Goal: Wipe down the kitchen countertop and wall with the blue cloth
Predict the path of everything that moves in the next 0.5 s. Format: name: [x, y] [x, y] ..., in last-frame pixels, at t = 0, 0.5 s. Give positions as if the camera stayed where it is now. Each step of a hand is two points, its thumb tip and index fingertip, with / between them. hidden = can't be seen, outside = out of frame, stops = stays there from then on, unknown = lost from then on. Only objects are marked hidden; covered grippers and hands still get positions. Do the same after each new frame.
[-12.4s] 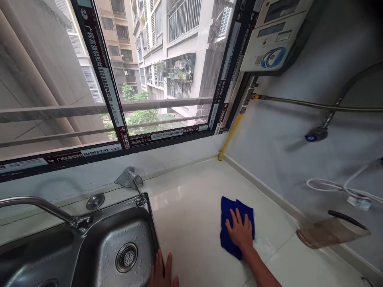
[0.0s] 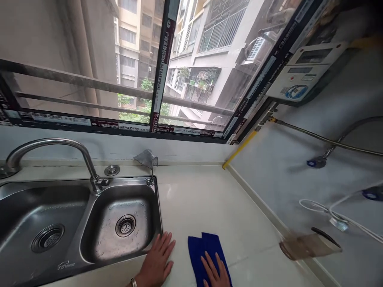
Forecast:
blue cloth: [208, 258] outside
left hand: [168, 258]/[177, 243] [184, 253]/[188, 234]
right hand: [206, 280]/[202, 260] outside/[269, 278]

